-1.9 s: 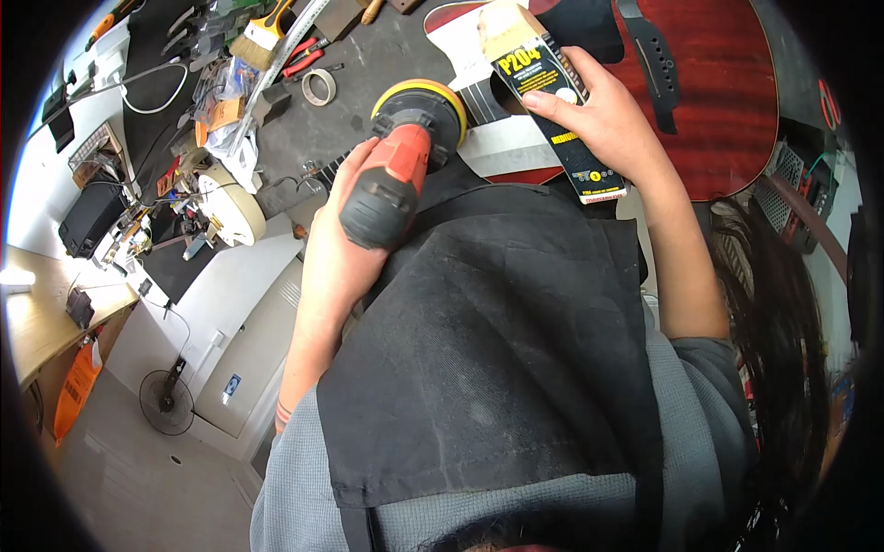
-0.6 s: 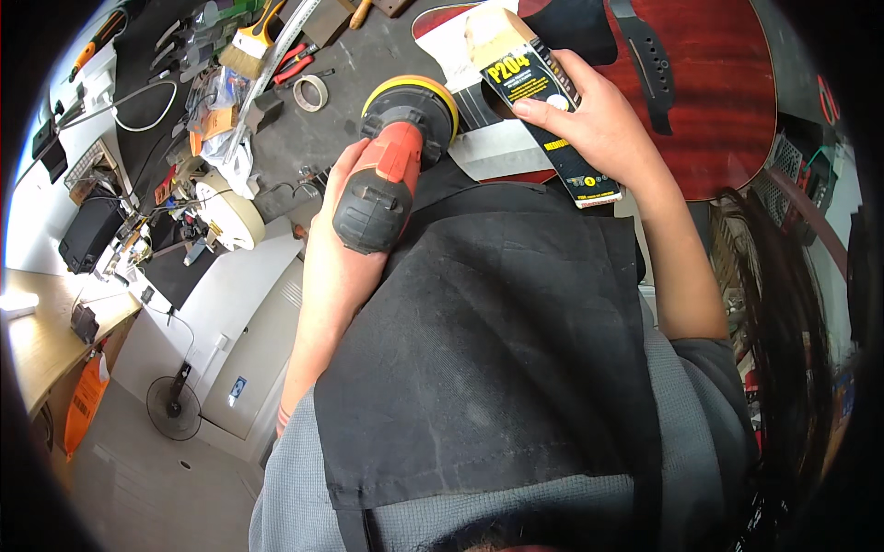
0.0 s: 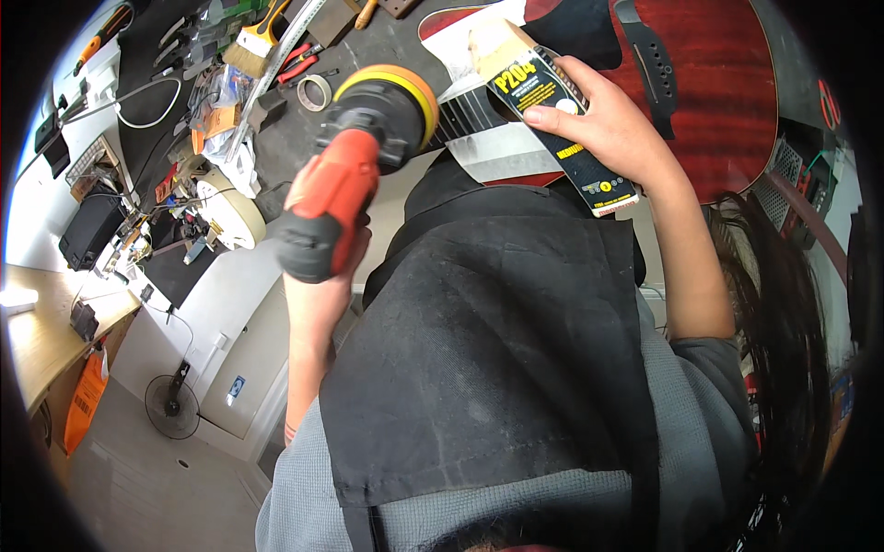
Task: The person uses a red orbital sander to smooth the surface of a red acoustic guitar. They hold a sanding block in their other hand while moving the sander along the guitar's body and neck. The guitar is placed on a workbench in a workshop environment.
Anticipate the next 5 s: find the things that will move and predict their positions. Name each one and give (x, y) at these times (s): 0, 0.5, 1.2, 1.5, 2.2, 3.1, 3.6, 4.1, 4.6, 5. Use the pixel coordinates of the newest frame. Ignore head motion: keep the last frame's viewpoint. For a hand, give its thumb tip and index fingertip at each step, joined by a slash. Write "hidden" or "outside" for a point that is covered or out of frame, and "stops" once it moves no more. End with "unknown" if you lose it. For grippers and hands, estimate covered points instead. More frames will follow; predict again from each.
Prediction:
red orbital sander with yellow pad: (351, 163) (311, 171) (307, 171) (343, 163) (400, 163) (423, 187) (312, 166) stops
P204 polishing compound block in black box: (555, 119) (518, 151) (515, 157) (563, 124) (559, 122) (559, 126) (538, 151) (528, 166) stops
left hand: (361, 229)/(348, 184) (335, 244)/(329, 217) (326, 238)/(327, 209) (353, 234)/(347, 210) (401, 212)/(379, 149) (419, 241)/(390, 168) (327, 240)/(337, 204) (323, 237)/(342, 204) (328, 235)/(344, 215) (333, 228)/(345, 203)
right hand: (526, 113)/(535, 75) (491, 172)/(495, 116) (489, 181)/(490, 120) (536, 121)/(536, 83) (534, 118)/(539, 83) (534, 118)/(536, 82) (520, 164)/(506, 122) (512, 185)/(498, 147) (510, 188)/(498, 146) (512, 183)/(502, 139)

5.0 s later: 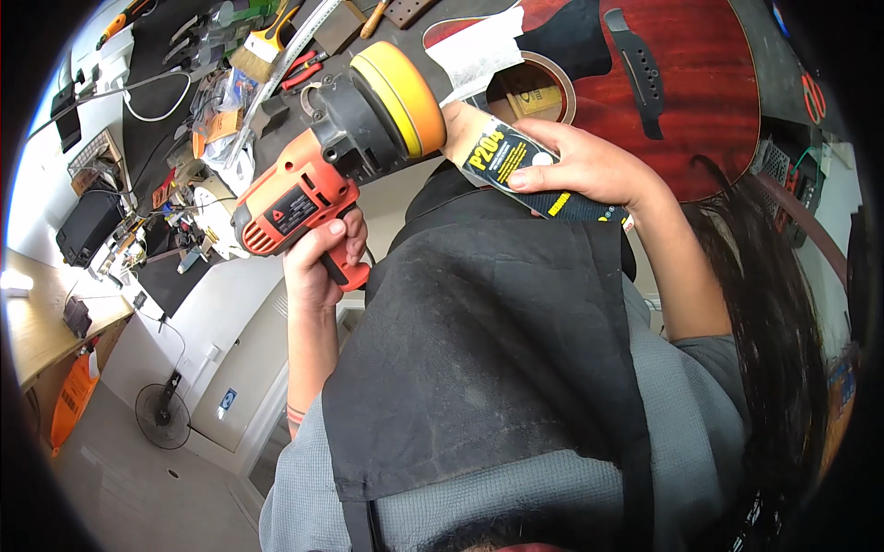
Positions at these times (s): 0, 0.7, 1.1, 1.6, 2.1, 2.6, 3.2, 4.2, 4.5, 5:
red orbital sander with yellow pad: (320, 161) (395, 159) (410, 160) (420, 165) (429, 178) (435, 186) (417, 167) (417, 163) (415, 184) (322, 173)
P204 polishing compound block in black box: (526, 167) (566, 124) (564, 122) (564, 122) (565, 123) (564, 123) (562, 123) (563, 122) (565, 124) (531, 155)
left hand: (337, 223)/(348, 201) (396, 205)/(380, 147) (404, 208)/(411, 160) (412, 209)/(409, 160) (433, 226)/(400, 164) (432, 238)/(406, 167) (417, 219)/(399, 157) (418, 213)/(396, 152) (410, 228)/(383, 168) (335, 230)/(344, 209)
right hand: (511, 181)/(500, 142) (543, 114)/(545, 88) (542, 114)/(544, 93) (541, 114)/(544, 92) (542, 113)/(545, 90) (542, 116)/(545, 92) (541, 117)/(545, 93) (542, 117)/(545, 91) (543, 117)/(545, 90) (516, 169)/(507, 134)

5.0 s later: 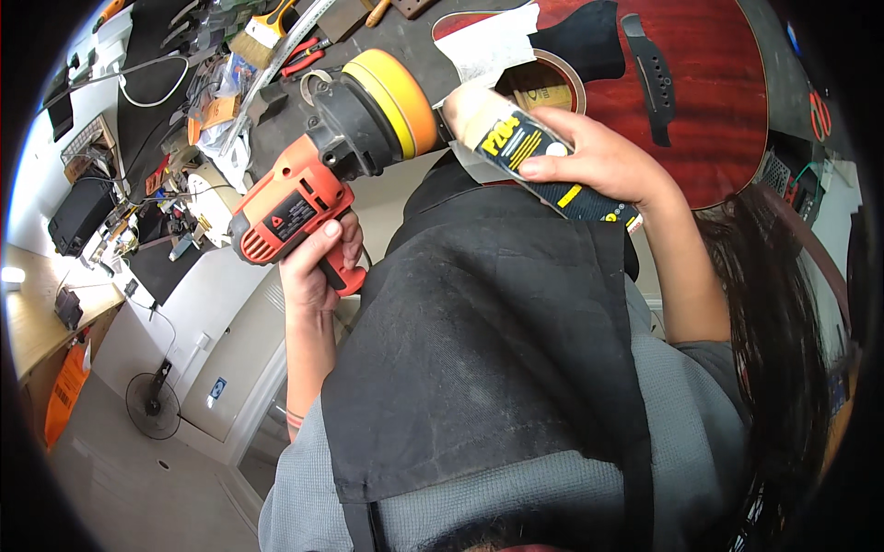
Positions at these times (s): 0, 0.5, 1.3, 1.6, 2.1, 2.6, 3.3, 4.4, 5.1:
red orbital sander with yellow pad: (322, 166) (325, 161) (350, 154) (403, 155) (413, 144) (425, 151) (438, 172) (424, 151) (417, 144)
P204 polishing compound block in black box: (537, 156) (528, 168) (561, 146) (588, 123) (582, 124) stops
left hand: (334, 225)/(343, 203) (338, 222)/(350, 193) (363, 214)/(362, 205) (402, 204)/(381, 145) (405, 193)/(392, 134) (412, 208)/(395, 157) (416, 218)/(400, 172) (414, 205)/(395, 154) (410, 199)/(391, 147)
right hand: (523, 170)/(513, 132) (511, 188)/(502, 148) (542, 145)/(540, 108) (567, 107)/(567, 86) (562, 114)/(563, 92) stops

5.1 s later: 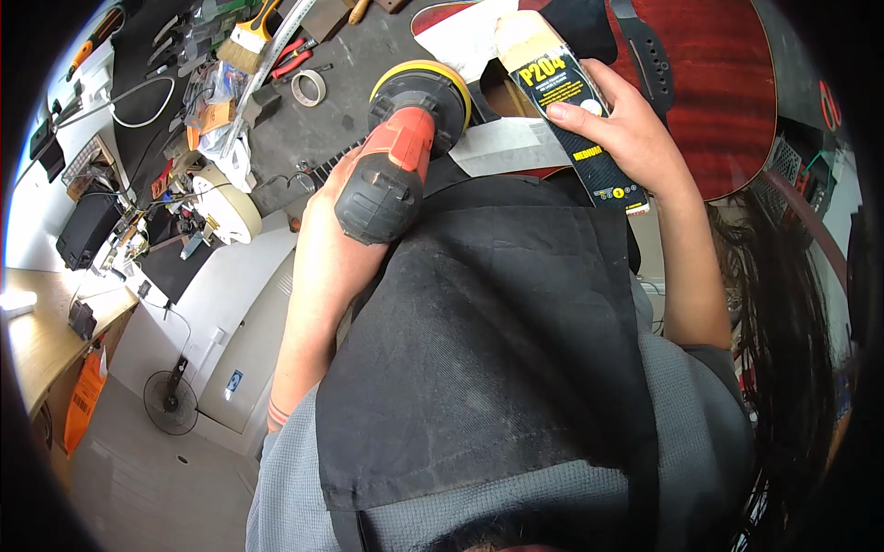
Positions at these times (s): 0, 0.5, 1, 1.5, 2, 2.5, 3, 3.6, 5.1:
red orbital sander with yellow pad: (402, 144) (414, 155) (433, 179) (307, 165) (312, 159) (316, 159) (338, 147) (392, 142) (410, 152)
P204 polishing compound block in black box: (572, 113) (573, 114) (574, 115) (552, 138) (517, 167) (516, 171) (562, 144) (583, 124) (582, 124)
left hand: (398, 200)/(377, 148) (401, 208)/(382, 158) (414, 237)/(389, 180) (326, 225)/(331, 202) (320, 228)/(338, 191) (327, 227)/(343, 194) (349, 213)/(350, 201) (387, 201)/(379, 155) (407, 208)/(386, 160)
right hand: (550, 109)/(554, 78) (550, 109)/(556, 78) (551, 109)/(556, 77) (532, 144)/(533, 100) (505, 198)/(503, 139) (502, 199)/(499, 140) (540, 145)/(542, 108) (562, 115)/(563, 86) (563, 118)/(563, 83)

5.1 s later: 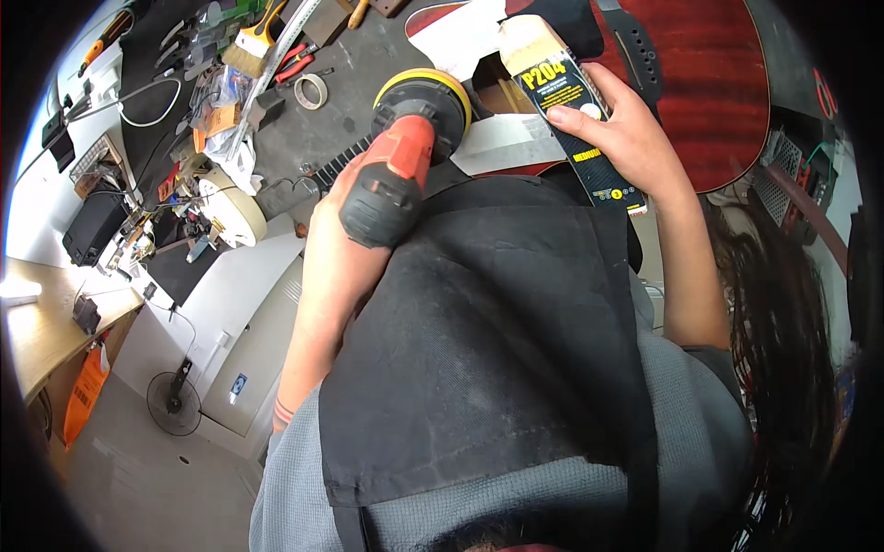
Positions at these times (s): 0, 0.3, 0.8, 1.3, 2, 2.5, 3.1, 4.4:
red orbital sander with yellow pad: (405, 149) (400, 140) (402, 138) (417, 146) (413, 144) (398, 132) (417, 140) (300, 169)
left hand: (401, 204)/(382, 157) (398, 196)/(379, 148) (399, 197)/(382, 146) (404, 199)/(391, 151) (403, 197)/(388, 148) (389, 191)/(387, 149) (405, 197)/(390, 144) (327, 223)/(319, 193)

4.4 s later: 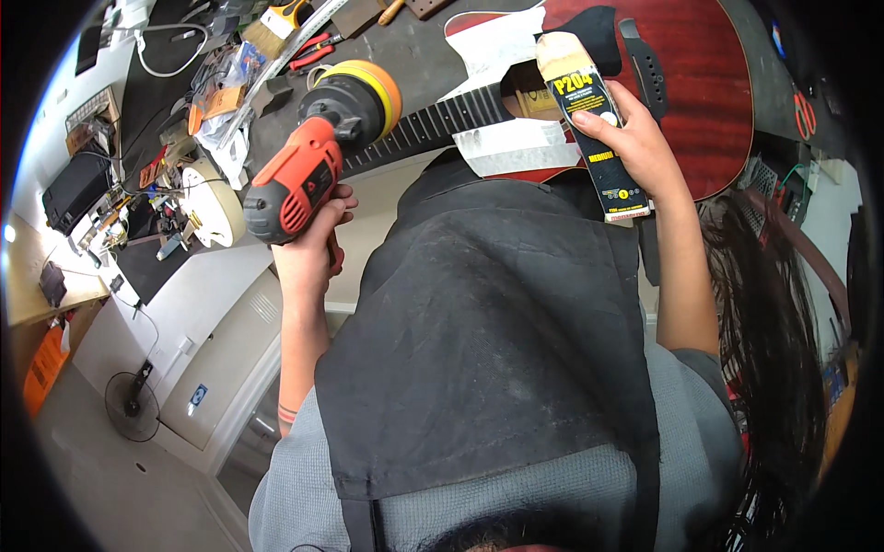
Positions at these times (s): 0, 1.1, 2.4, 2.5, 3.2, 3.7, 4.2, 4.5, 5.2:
red orbital sander with yellow pad: (315, 146) (275, 256) (297, 285) (298, 285) (292, 241) (286, 202) (289, 199) (292, 198) (298, 209)
P204 polishing compound block in black box: (594, 127) (482, 246) (356, 297) (356, 297) (416, 240) (525, 133) (530, 125) (529, 125) (542, 119)
left hand: (335, 205)/(329, 175) (294, 274)/(292, 255) (309, 314)/(314, 290) (310, 313)/(315, 290) (310, 260)/(309, 254) (302, 228)/(303, 223) (303, 228)/(304, 224) (303, 229)/(302, 222) (314, 242)/(305, 223)
right hand: (576, 112)/(577, 92) (455, 244)/(480, 209) (358, 322)/(361, 278) (358, 322)/(362, 279) (396, 257)/(417, 206) (508, 135)/(513, 106) (521, 139)/(523, 109) (521, 140)/(521, 111) (537, 136)/(536, 108)

